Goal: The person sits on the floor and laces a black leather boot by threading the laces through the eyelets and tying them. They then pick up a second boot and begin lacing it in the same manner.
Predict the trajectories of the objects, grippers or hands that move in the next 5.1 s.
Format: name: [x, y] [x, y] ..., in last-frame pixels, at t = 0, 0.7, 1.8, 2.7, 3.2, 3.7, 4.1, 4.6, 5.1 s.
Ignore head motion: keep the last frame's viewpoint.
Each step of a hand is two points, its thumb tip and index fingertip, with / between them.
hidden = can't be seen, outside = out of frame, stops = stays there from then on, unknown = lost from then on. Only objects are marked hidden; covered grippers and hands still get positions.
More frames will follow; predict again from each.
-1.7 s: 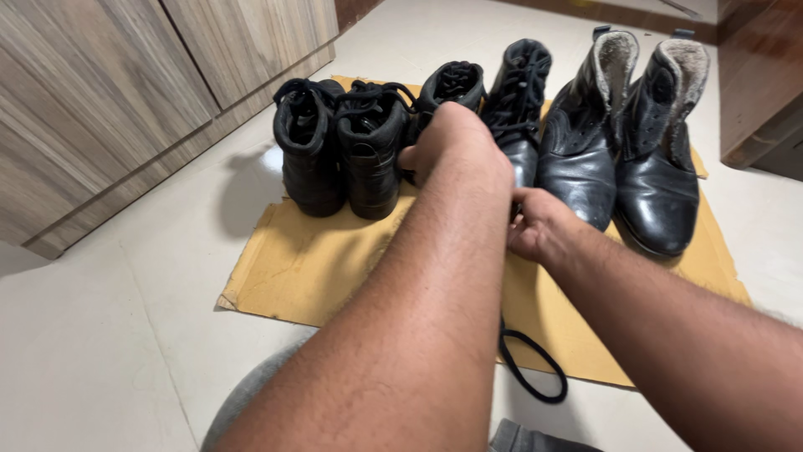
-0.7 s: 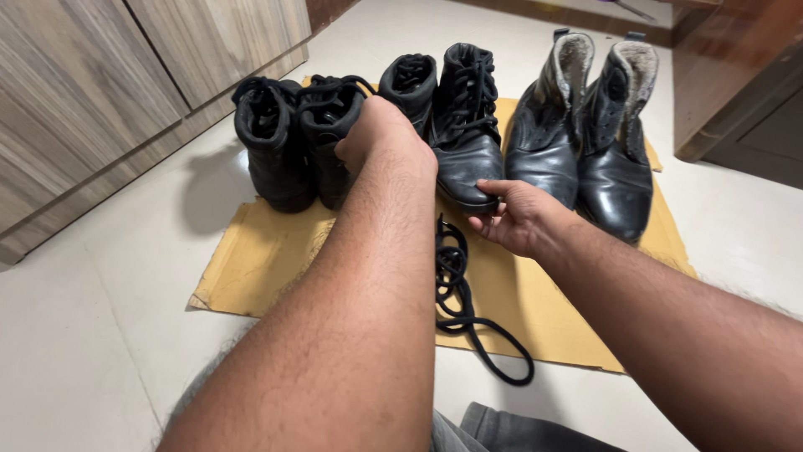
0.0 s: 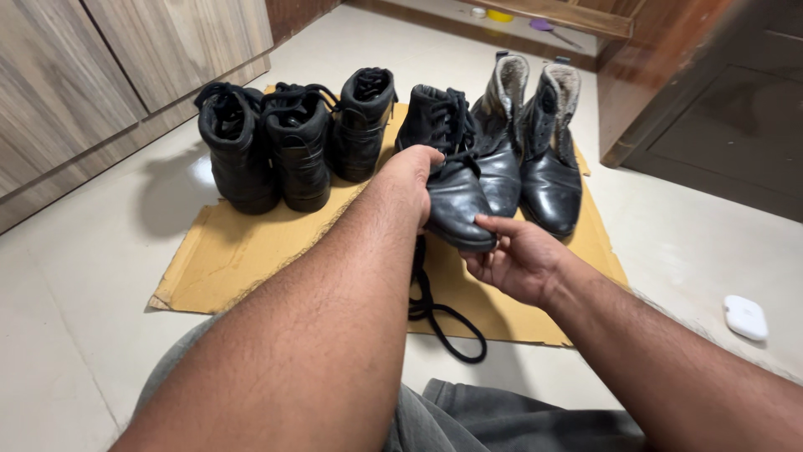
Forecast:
black leather lace-up boot: [445, 166] [523, 258] [436, 238] [402, 234] [407, 244] [407, 244] [407, 244] [414, 254] [375, 222]
black leather lace-up boot: [360, 126] [360, 126] [366, 122] [372, 98] [439, 57] [505, 151] [493, 195] [470, 200] [430, 189]
left hand: [439, 155]/[441, 170] [513, 257]/[491, 228] [373, 145]/[363, 139] [367, 112]/[361, 101] [355, 18]/[373, 16] [452, 89]/[467, 90] [441, 130]/[463, 127] [423, 216]/[406, 180] [364, 150]/[359, 132]
right hand: [476, 214]/[470, 230] [524, 304]/[516, 286] [441, 263]/[434, 250] [405, 266]/[409, 257] [463, 187]/[515, 152] [515, 227]/[591, 185] [500, 283]/[562, 232] [457, 283]/[524, 252] [417, 273]/[474, 228]

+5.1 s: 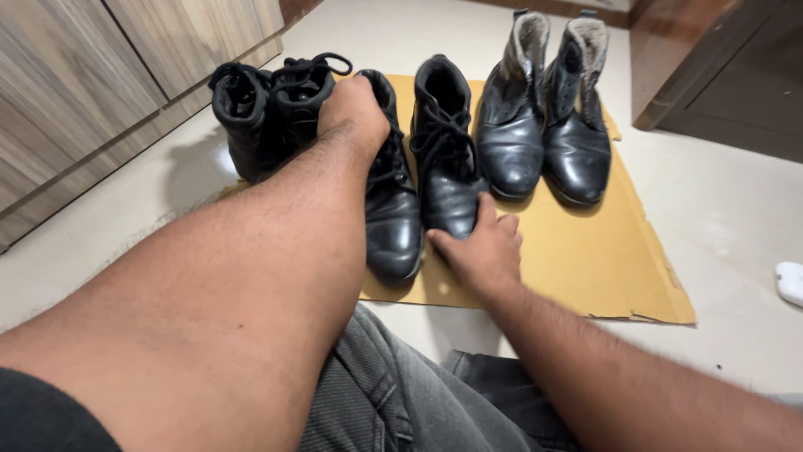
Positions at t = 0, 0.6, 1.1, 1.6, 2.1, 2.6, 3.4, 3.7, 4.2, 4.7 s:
black leather lace-up boot: [388, 188] [386, 181] [383, 136] [383, 136] [383, 136] [383, 136] [383, 136] [389, 167] [415, 132] [415, 132]
black leather lace-up boot: [444, 153] [447, 165] [481, 223] [496, 230] [494, 241] [491, 240] [471, 231] stops
bundle of loose black laces: [360, 249] [360, 249] [360, 249] [360, 249] [360, 249] [360, 249] [360, 249] [357, 260] [353, 277] [417, 292]
left hand: [374, 114]/[369, 97] [383, 87]/[383, 49] [490, 180]/[457, 175] [491, 199]/[473, 196] [422, 168]/[418, 163] [489, 197]/[438, 195] [380, 179]/[365, 183] [387, 274]/[366, 249] [437, 231]/[431, 227] [412, 280]/[432, 269]
right hand: [431, 237]/[488, 191] [437, 252]/[504, 206] [471, 319]/[535, 279] [517, 249]/[534, 197] [509, 246]/[518, 211] [506, 239]/[505, 234] [494, 237]/[483, 232] [491, 244]/[479, 235] [484, 252]/[478, 241] [485, 254]/[477, 244]

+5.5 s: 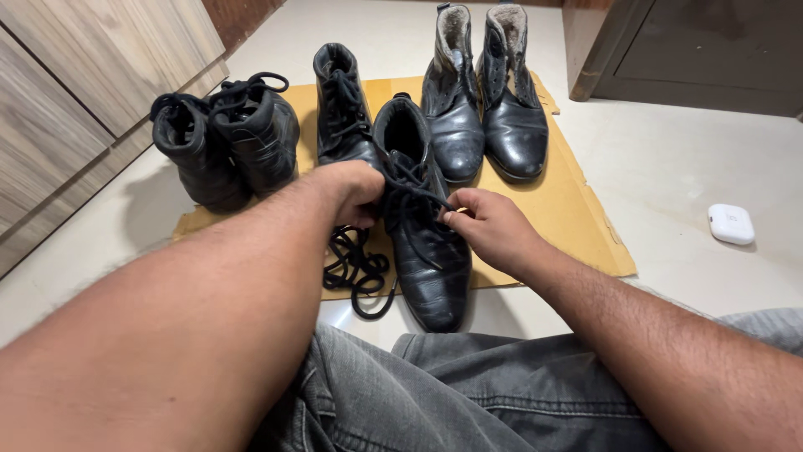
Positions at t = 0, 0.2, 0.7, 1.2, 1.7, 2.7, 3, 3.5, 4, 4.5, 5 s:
left hand: [387, 196]/[392, 199] [364, 177]/[367, 176] [437, 194]/[425, 210] [436, 187]/[419, 197] [448, 199]/[446, 213] [430, 191]/[432, 193] [433, 185]/[435, 192] [430, 185]/[439, 186] [413, 187]/[435, 193] [425, 181]/[441, 193] [444, 176]/[442, 190]
right hand: [446, 217]/[445, 220] [447, 210]/[446, 216] [463, 194]/[452, 201] [466, 221]/[457, 229] [497, 158]/[507, 169] [469, 235]/[460, 244] [468, 255]/[454, 261] [459, 221]/[454, 207] [519, 188]/[508, 186] [457, 202]/[464, 194] [474, 199]/[464, 193]

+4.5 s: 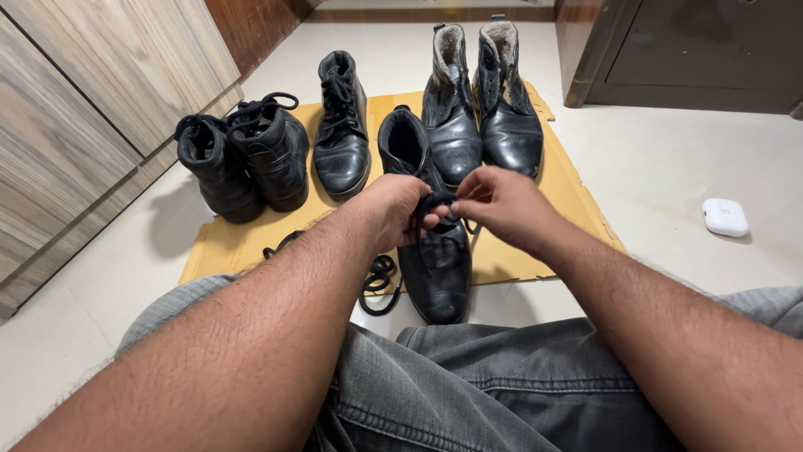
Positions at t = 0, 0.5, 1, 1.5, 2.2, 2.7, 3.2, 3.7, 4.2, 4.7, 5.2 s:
left hand: [425, 189]/[440, 199] [442, 183]/[442, 196] [425, 186]/[432, 194] [434, 181]/[440, 191] [441, 203]/[435, 200] [438, 208]/[439, 207] [430, 188]/[441, 192] [437, 190]/[433, 196] [443, 186]/[438, 193] [437, 197]/[438, 198] [428, 189]/[433, 193]
right hand: [455, 206]/[462, 199] [470, 203]/[461, 199] [519, 190]/[510, 202] [528, 196]/[518, 183] [473, 173]/[479, 178] [537, 107]/[545, 84] [448, 203]/[443, 190] [457, 205]/[458, 200] [450, 239]/[458, 228] [452, 223]/[454, 223] [481, 264]/[460, 261]

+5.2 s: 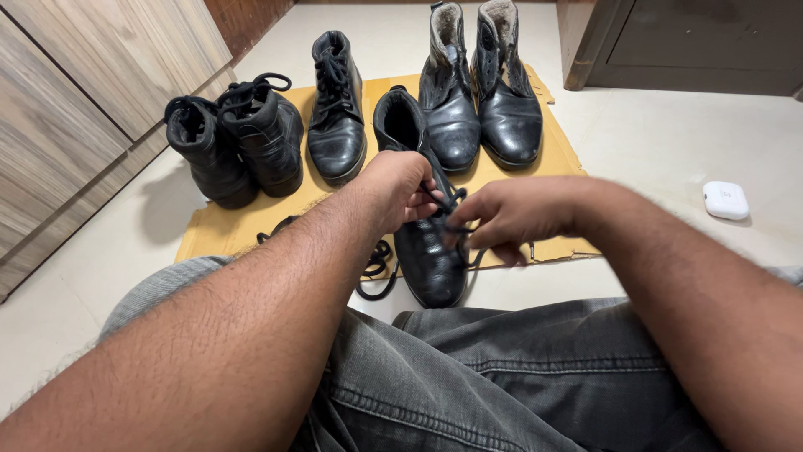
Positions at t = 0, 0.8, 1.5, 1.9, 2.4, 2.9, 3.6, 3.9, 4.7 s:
left hand: [426, 172]/[430, 176] [247, 122]/[238, 115] [401, 136]/[399, 128] [325, 120]/[329, 122] [413, 164]/[406, 190] [431, 172]/[426, 176] [401, 178]/[407, 181] [403, 176]/[409, 173] [418, 180]/[420, 169]
right hand: [479, 248]/[458, 245] [612, 87]/[609, 107] [508, 163]/[512, 155] [492, 175]/[491, 173] [446, 191]/[438, 180] [439, 196]/[413, 169] [426, 193]/[402, 171] [420, 193]/[401, 168] [428, 202]/[408, 168]

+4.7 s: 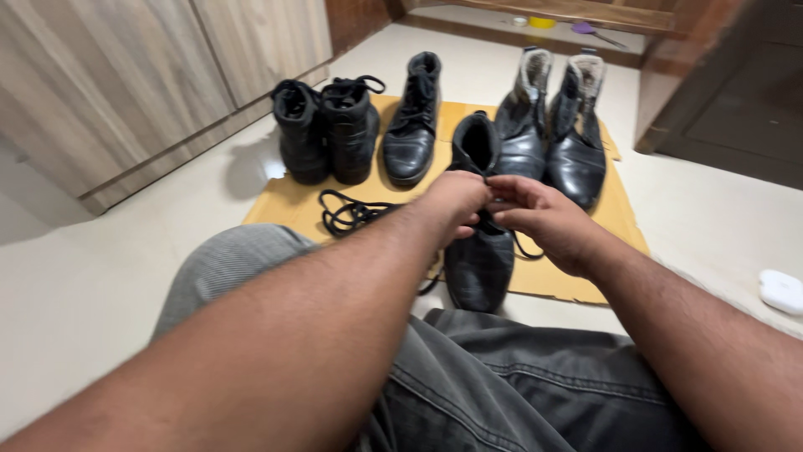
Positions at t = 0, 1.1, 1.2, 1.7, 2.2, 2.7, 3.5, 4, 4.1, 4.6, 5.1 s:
left hand: [490, 197]/[492, 188] [485, 201]/[488, 197] [490, 196]/[492, 198] [502, 184]/[494, 185] [520, 201]/[518, 199] [513, 210]/[515, 217] [494, 194]/[494, 190] [526, 220]/[515, 219] [522, 223]/[511, 222] [499, 180]/[499, 193] [504, 193]/[497, 195]
right hand: [498, 218]/[485, 184] [499, 211]/[488, 185] [498, 212]/[486, 186] [515, 189]/[509, 180] [521, 168]/[510, 183] [517, 188]/[516, 187] [509, 207]/[498, 211] [515, 178]/[512, 191] [516, 184]/[513, 192] [509, 189]/[511, 194] [511, 193]/[512, 196]

